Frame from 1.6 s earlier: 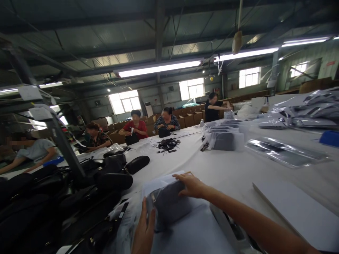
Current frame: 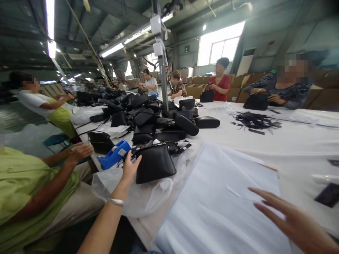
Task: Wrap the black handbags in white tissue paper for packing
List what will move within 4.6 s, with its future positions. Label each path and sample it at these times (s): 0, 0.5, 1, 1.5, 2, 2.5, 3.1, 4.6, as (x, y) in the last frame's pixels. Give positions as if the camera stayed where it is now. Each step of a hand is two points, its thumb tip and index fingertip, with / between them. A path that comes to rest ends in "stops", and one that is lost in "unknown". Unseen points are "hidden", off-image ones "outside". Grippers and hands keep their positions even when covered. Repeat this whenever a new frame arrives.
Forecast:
black handbag with tag: (155, 163) (155, 162) (193, 177) (225, 231) (217, 228) (210, 221) (213, 221) (219, 206)
white tissue paper sheet: (217, 205) (217, 205) (217, 205) (217, 205) (217, 205) (217, 205) (225, 176) (239, 186)
left hand: (143, 154)/(134, 149) (144, 156)/(146, 156) (179, 211)/(180, 195) (176, 192)/(177, 172) (170, 202)/(170, 198) (157, 188)/(154, 174) (203, 204)/(212, 185) (223, 170)/(233, 176)

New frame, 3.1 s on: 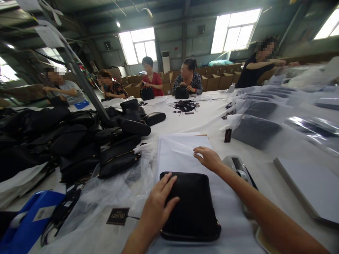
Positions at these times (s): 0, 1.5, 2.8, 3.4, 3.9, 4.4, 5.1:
black handbag with tag: (188, 205) (189, 185) (197, 187) (194, 185) (194, 188) (193, 182) (193, 183)
white tissue paper sheet: (184, 157) (199, 158) (199, 179) (197, 184) (197, 189) (196, 182) (195, 184)
left hand: (176, 196)/(176, 175) (180, 155)/(187, 156) (195, 191)/(196, 176) (194, 213)/(197, 194) (197, 207)/(195, 192) (187, 198)/(187, 196) (183, 184)/(180, 183)
right hand: (196, 156)/(193, 156) (208, 182)/(205, 172) (211, 195)/(202, 186) outside (215, 233)/(213, 236) (206, 204)/(204, 192) (204, 183)/(205, 183)

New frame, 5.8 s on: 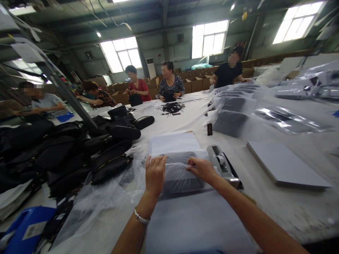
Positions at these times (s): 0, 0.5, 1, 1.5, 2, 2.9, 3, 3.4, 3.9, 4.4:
strip of clear tape: hidden hidden (225, 163) (232, 183) (232, 178) (183, 165) (183, 162) hidden hidden hidden
strip of clear tape: hidden hidden hidden hidden hidden hidden hidden hidden (228, 164) (230, 180)
left hand: (166, 166)/(170, 158) (179, 179)/(183, 169) stops
right hand: (188, 168)/(189, 164) (212, 157)/(211, 152) (229, 168)/(229, 169) (238, 189)/(236, 189) (244, 182)/(234, 181) (186, 162)/(189, 159) (187, 159)/(191, 155) (216, 153)/(217, 150) (233, 172)/(232, 172) (235, 187)/(234, 189)

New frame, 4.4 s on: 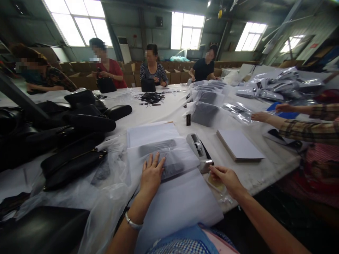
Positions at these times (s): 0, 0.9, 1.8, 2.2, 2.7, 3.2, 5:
black handbag with tag: (160, 160) (152, 159) (154, 159) (162, 156) (165, 150) (160, 130) hidden
white tissue paper sheet: (165, 160) (154, 158) (156, 159) (164, 154) (168, 148) (161, 128) hidden
strip of clear tape: (206, 162) (157, 154) (154, 146) hidden hidden hidden hidden
left hand: (161, 168)/(165, 158) (148, 160)/(148, 149) (145, 161)/(143, 149) (165, 157)/(161, 145) (145, 146)/(141, 136) (138, 140)/(132, 134) unknown
right hand: (210, 167)/(209, 169) (171, 157)/(165, 158) (162, 139)/(159, 133) (173, 181)/(164, 164) (173, 162)/(163, 154) (166, 132)/(166, 119) unknown

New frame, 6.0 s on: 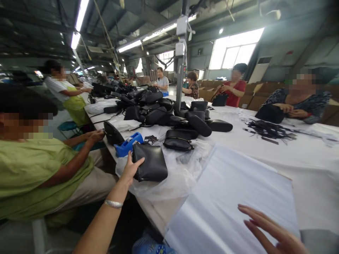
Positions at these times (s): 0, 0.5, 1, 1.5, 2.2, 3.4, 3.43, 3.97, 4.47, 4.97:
black handbag with tag: (150, 162) (160, 155) (238, 205) (245, 214) (248, 214) (248, 212) (248, 213) (245, 212) hidden hidden
white tissue paper sheet: (236, 205) (236, 205) (236, 205) (236, 205) (236, 205) (236, 205) (236, 205) (236, 205) (233, 173) (235, 171)
left hand: (145, 156)/(129, 150) (150, 157)/(147, 150) (187, 185)/(202, 184) (194, 178)/(192, 170) (194, 178)/(182, 161) (237, 228)/(249, 214) (237, 228)/(249, 213) (230, 221)/(249, 212) unknown
right hand: (239, 224)/(235, 209) (191, 203)/(193, 181) (259, 217)/(247, 210) (268, 225)/(252, 221) (271, 223)/(268, 213) outside outside (292, 204)/(286, 203) (260, 174)/(260, 173) (264, 170)/(261, 171)

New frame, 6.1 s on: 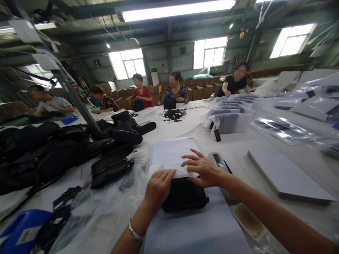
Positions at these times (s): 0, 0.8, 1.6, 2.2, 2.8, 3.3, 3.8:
white tissue paper sheet: (175, 162) (181, 175) (182, 181) (180, 180) (182, 179) (181, 182) (181, 179)
left hand: (169, 177)/(176, 170) (162, 196)/(168, 184) (157, 209)/(166, 202) (186, 205)/(187, 190) (184, 210)/(186, 195) (185, 207)/(186, 194) (178, 203)/(182, 202)
right hand: (190, 178)/(189, 176) (205, 190)/(194, 185) (209, 202)/(198, 199) (216, 212)/(204, 210) (207, 252)/(206, 253) (203, 221)/(203, 222) (193, 210)/(192, 194)

